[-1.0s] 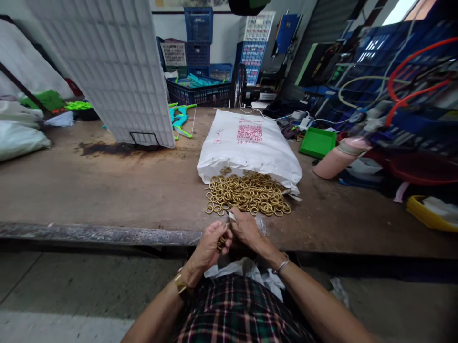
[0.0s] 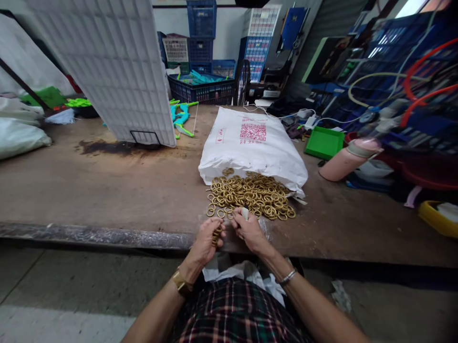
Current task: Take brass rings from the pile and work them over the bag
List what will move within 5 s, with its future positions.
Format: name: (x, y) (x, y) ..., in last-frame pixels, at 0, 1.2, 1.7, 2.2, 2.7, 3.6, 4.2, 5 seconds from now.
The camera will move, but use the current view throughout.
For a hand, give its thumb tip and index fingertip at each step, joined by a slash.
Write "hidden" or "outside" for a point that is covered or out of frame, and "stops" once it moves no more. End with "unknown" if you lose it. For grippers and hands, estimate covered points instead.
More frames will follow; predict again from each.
small knife with white-wrapped handle: (244, 213) (242, 221) (242, 219) (233, 227) (227, 219) (226, 219) (234, 220) (237, 219)
bunch of brass rings: (216, 235) (225, 240) (225, 238) (218, 232) (214, 245) (205, 240) (213, 230) (219, 241)
brass ring: (220, 213) (220, 213) (220, 213) (220, 213) (220, 213) (222, 217) (223, 219) (226, 225)
left hand: (222, 220)/(222, 221) (231, 223)/(230, 230) (231, 225)/(229, 231) (230, 227)/(228, 231) (219, 227)/(219, 233) (213, 225)/(210, 227) (224, 222)/(226, 225) (225, 225)/(224, 230)
right hand: (232, 212)/(234, 216) (232, 220)/(231, 227) (234, 218)/(234, 227) (239, 234)/(230, 226) (231, 223)/(227, 217) (227, 222)/(225, 218) (224, 219)/(226, 222) (227, 220)/(229, 227)

